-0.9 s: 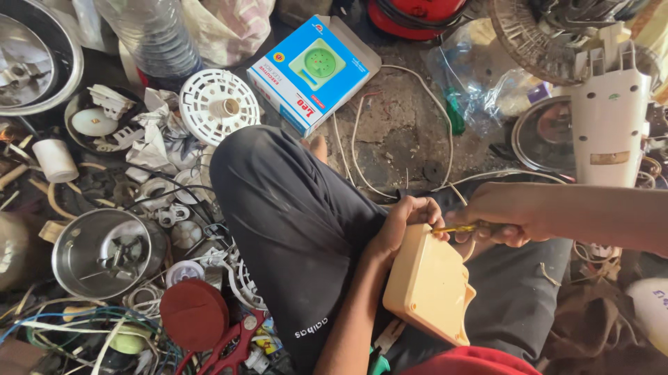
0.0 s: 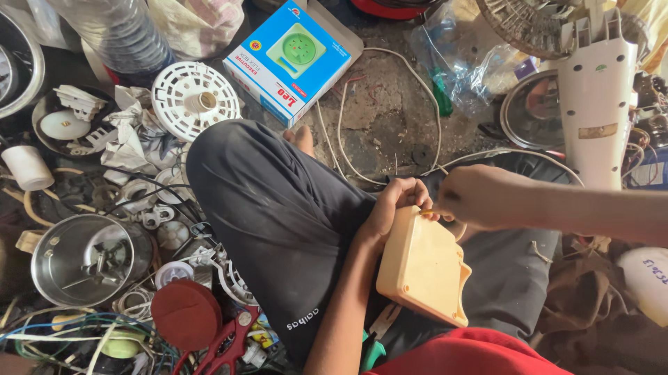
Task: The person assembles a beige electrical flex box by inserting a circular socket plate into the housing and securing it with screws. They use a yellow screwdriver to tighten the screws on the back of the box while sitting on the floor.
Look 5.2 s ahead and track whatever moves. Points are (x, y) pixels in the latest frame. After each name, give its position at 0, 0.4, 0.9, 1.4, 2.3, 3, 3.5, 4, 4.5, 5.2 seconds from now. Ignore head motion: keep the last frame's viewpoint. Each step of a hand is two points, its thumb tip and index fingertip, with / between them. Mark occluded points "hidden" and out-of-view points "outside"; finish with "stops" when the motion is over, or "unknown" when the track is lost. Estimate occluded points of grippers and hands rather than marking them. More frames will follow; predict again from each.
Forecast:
right hand: (441, 219)/(450, 219) (455, 224)/(448, 208) (462, 242)/(423, 212) (442, 231)/(424, 218) (436, 229)/(426, 211) (435, 223)/(427, 215) (444, 227)/(429, 190) (452, 226)/(440, 212) (459, 232)/(437, 219) (457, 225)/(440, 201)

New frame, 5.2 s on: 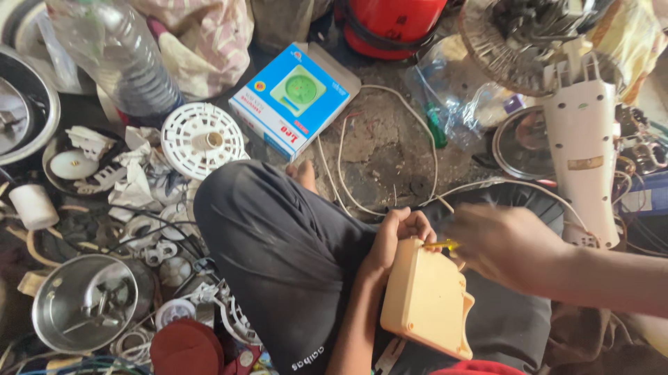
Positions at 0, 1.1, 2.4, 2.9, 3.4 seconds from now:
beige electrical flex box: (427, 299) (427, 300) (461, 243) (488, 242) (469, 241)
yellow screwdriver: (448, 245) (450, 242) (515, 233) (525, 242) (508, 238)
left hand: (408, 210)/(419, 237) (409, 213)/(419, 239) (418, 193)/(413, 192) (492, 223)/(463, 185) (464, 210)/(438, 183)
right hand: (461, 261)/(445, 237) (453, 258)/(442, 233) (497, 254)/(489, 231) (507, 247)/(495, 236) (492, 237)/(481, 232)

